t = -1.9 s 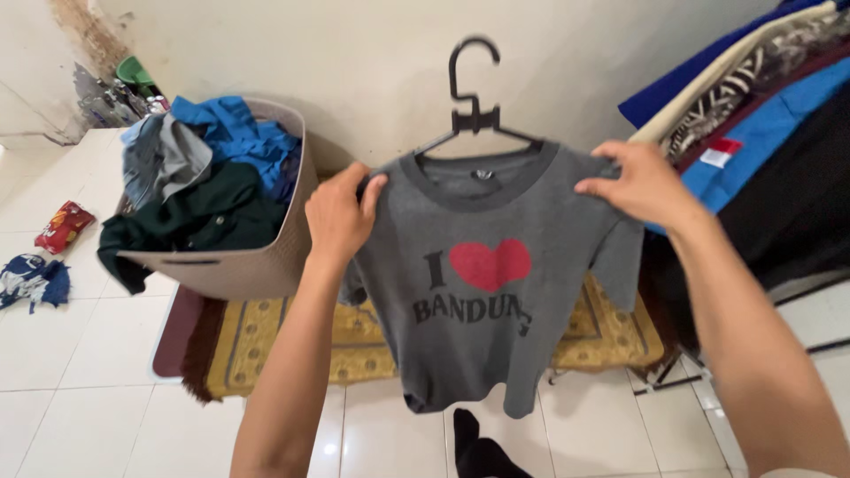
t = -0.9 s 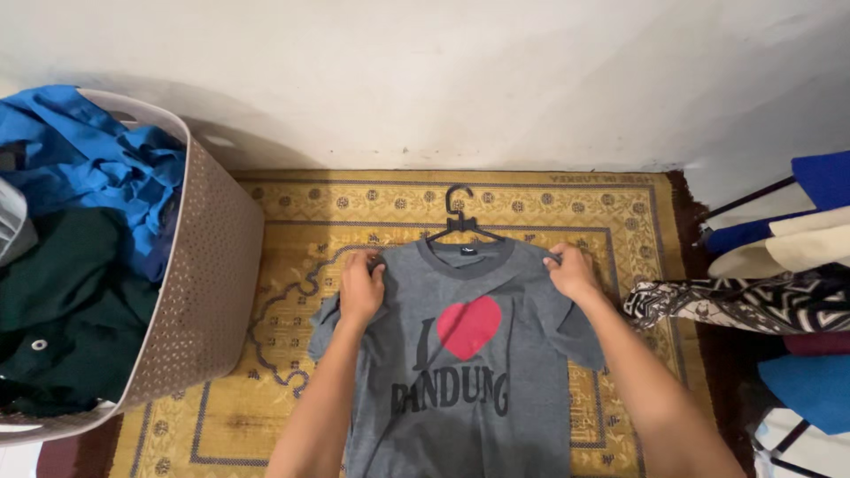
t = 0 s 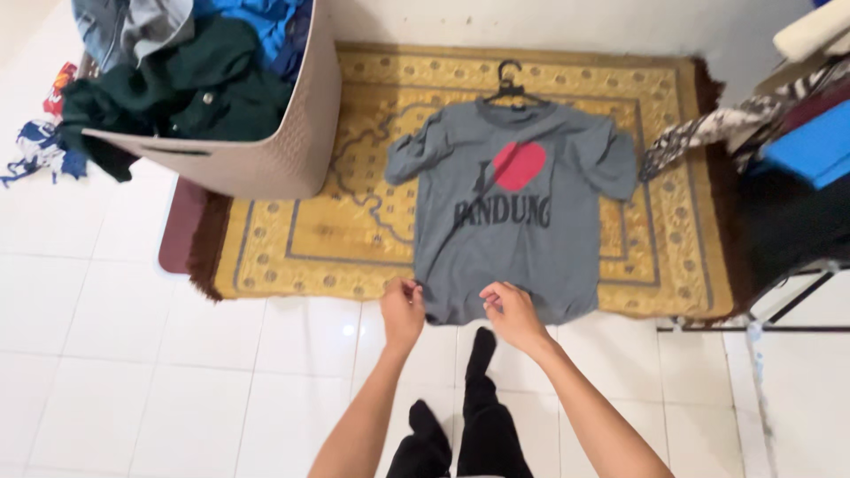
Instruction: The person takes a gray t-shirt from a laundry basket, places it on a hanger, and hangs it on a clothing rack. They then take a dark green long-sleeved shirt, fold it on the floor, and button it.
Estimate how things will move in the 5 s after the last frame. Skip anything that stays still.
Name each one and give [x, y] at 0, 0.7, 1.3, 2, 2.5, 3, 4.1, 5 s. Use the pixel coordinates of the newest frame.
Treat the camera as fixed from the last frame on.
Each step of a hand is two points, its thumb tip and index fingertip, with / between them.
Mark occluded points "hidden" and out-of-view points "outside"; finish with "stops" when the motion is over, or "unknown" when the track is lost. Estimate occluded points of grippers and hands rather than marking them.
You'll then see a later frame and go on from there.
gray I love Bandung t-shirt: [509, 206] [510, 229] [509, 248] [513, 242] [523, 256] [524, 250] [521, 206] [511, 199]
left hand: [417, 289]/[413, 287] [445, 308]/[448, 314] [464, 357]/[454, 347] [401, 343]/[393, 367] [396, 332]/[394, 336] [397, 371]/[396, 365] [493, 235]/[499, 234] [465, 123]/[463, 111]
right hand: [487, 304]/[484, 297] [446, 377]/[457, 345] [478, 348]/[467, 339] [619, 324]/[623, 309] [636, 360]/[640, 335] [632, 374]/[625, 362] [564, 225]/[557, 219] [562, 120]/[563, 107]

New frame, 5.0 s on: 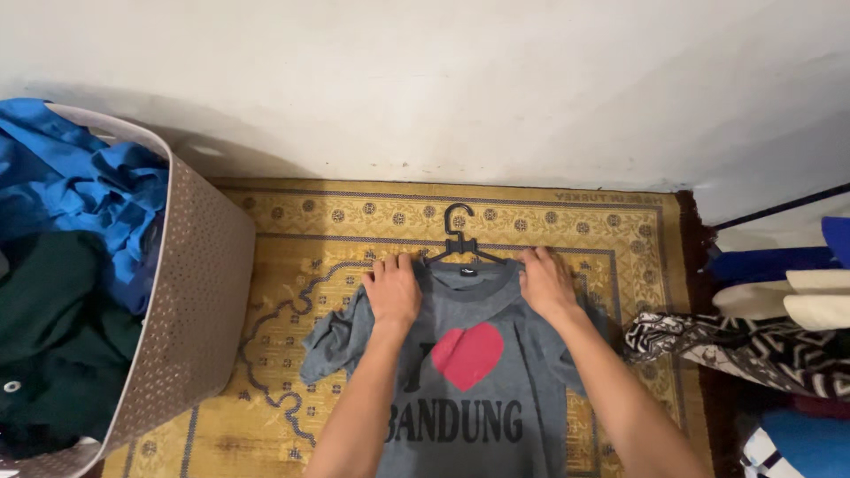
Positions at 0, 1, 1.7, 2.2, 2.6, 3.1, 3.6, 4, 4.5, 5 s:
gray I love Bandung t-shirt: [465, 392] outside outside outside outside outside outside outside outside outside
black plastic hanger with angular neck: [461, 247] outside outside outside outside outside outside outside outside outside
left hand: [407, 278]/[404, 260] outside outside outside outside outside outside outside outside outside
right hand: [524, 274]/[524, 255] outside outside outside outside outside outside outside outside outside

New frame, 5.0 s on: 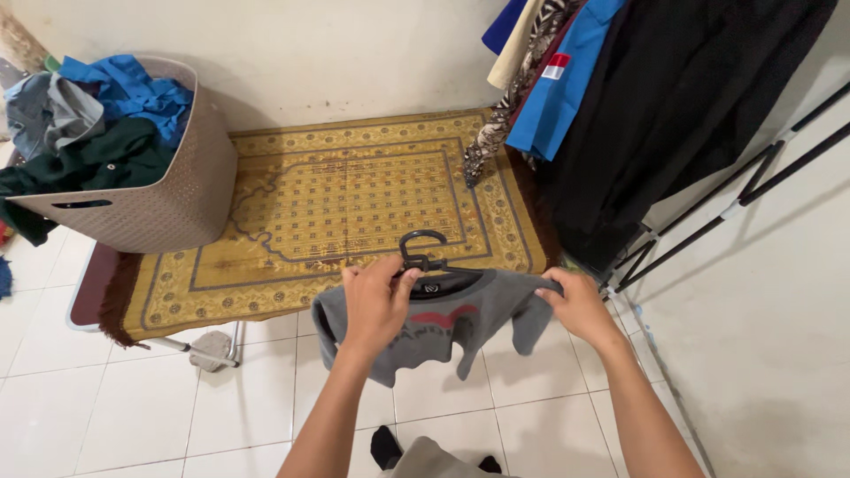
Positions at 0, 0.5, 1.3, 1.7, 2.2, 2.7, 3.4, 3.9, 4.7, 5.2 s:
gray I love Bandung t-shirt: [436, 325] [480, 340] [607, 302] [645, 245] [684, 139] [715, 96] [724, 99] [730, 78] [707, 92] [713, 97]
black plastic hanger with angular neck: [425, 266] [468, 272] [637, 223] [665, 143] [728, 19] outside outside outside outside outside
left hand: [418, 271]/[404, 279] [461, 277]/[446, 284] [574, 239]/[565, 224] [597, 172]/[584, 173] [643, 66]/[626, 65] outside outside outside outside [632, 65]/[622, 53]
right hand: [538, 291]/[542, 288] [587, 298]/[595, 292] [665, 241]/[661, 233] [706, 164]/[713, 146] [768, 84]/[820, 19] [786, 37]/outside outside outside outside [671, 49]/[661, 3]

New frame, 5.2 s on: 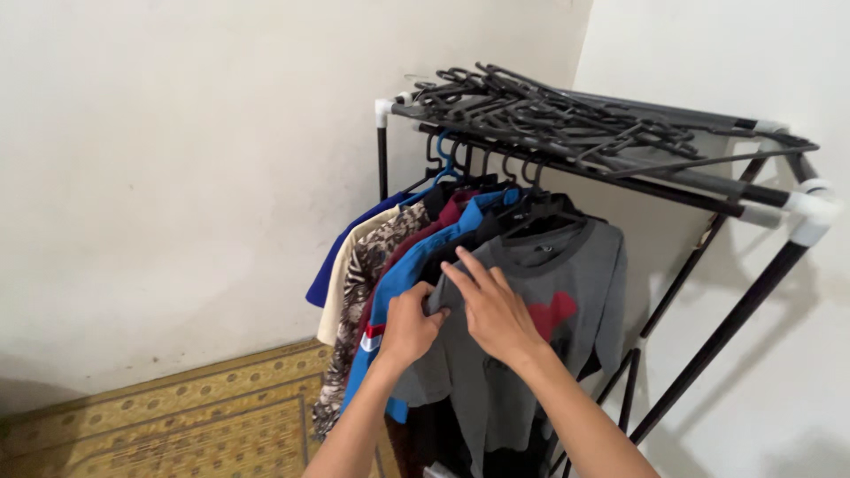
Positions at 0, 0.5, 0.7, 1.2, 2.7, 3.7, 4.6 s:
gray I love Bandung t-shirt: [531, 339] [512, 335] [510, 333] [511, 334] [520, 325] [512, 319] [510, 322]
left hand: [446, 311]/[436, 297] [415, 347]/[421, 331] [427, 364]/[425, 331] [427, 354]/[422, 335] [435, 391]/[436, 364] [393, 327]/[392, 313] [400, 356]/[401, 347]
right hand: [473, 301]/[449, 264] [444, 336]/[459, 320] [443, 349]/[446, 336] [433, 340]/[438, 344] [431, 339]/[458, 327] [428, 333]/[459, 316] [404, 300]/[458, 286]

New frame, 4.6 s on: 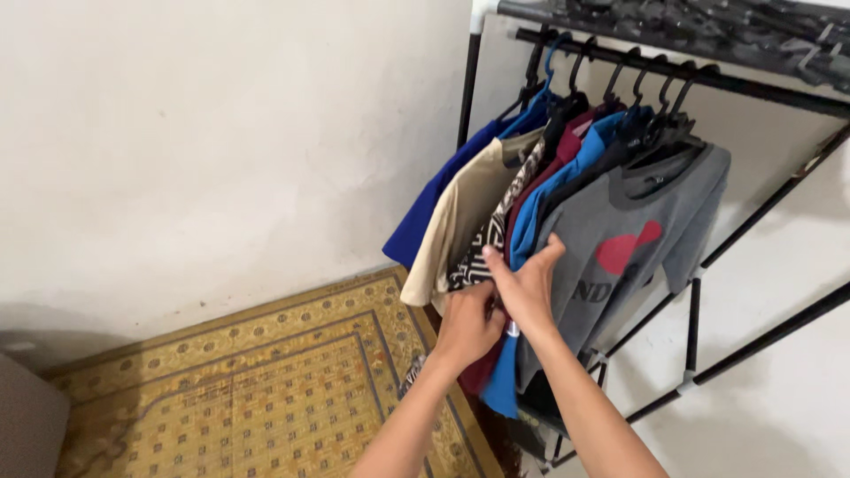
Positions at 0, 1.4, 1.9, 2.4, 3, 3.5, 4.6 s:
black plastic hanger with ring neck: outside outside outside outside outside outside [289, 393]
left hand: [494, 311]/[494, 300] [555, 272]/[560, 265] [721, 166]/[738, 156] outside/[819, 51] [815, 109]/[781, 83] [846, 114]/outside outside/[155, 427]
right hand: [491, 250]/[548, 232] [610, 244]/[615, 221] [834, 122]/[831, 115] outside [832, 128]/[831, 59] outside [411, 376]/[367, 276]

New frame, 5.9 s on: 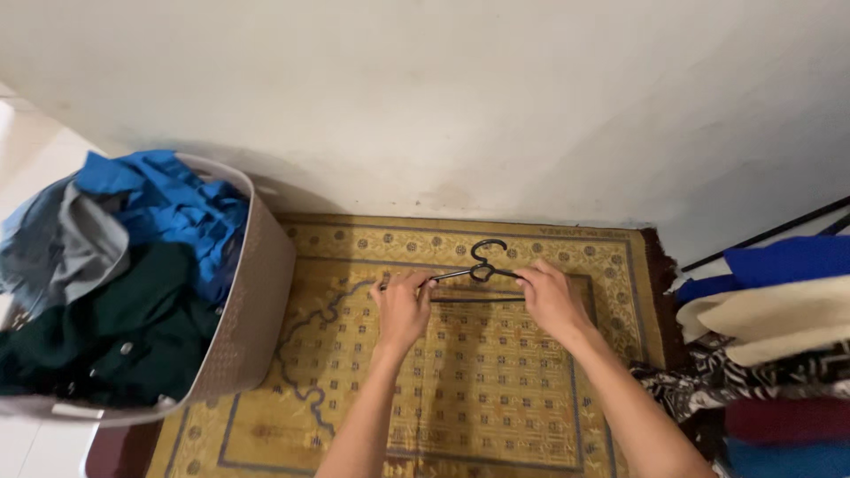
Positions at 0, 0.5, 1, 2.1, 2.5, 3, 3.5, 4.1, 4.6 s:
black plastic hanger with ring neck: [481, 281] [472, 251] [472, 249] [475, 275] stops
dark green long-sleeved shirt: [113, 332] [113, 332] [113, 332] [113, 332] [113, 332] [113, 332] [113, 332] [162, 394] [223, 391]
left hand: [431, 280]/[433, 277] [434, 248]/[437, 246] [435, 246]/[434, 236] [410, 412]/[411, 398] [275, 475]/[278, 455] [129, 466]/[133, 447] [162, 432]/[129, 373] [145, 437]/[123, 379] [175, 409]/[177, 384]
right hand: [520, 285]/[516, 275] [509, 255]/[504, 248] [501, 251]/[505, 231] [446, 393]/[443, 376] [305, 447]/[299, 427] [161, 442]/[160, 406] [171, 418]/[191, 336] [174, 405]/[177, 386] [234, 406]/[236, 393]

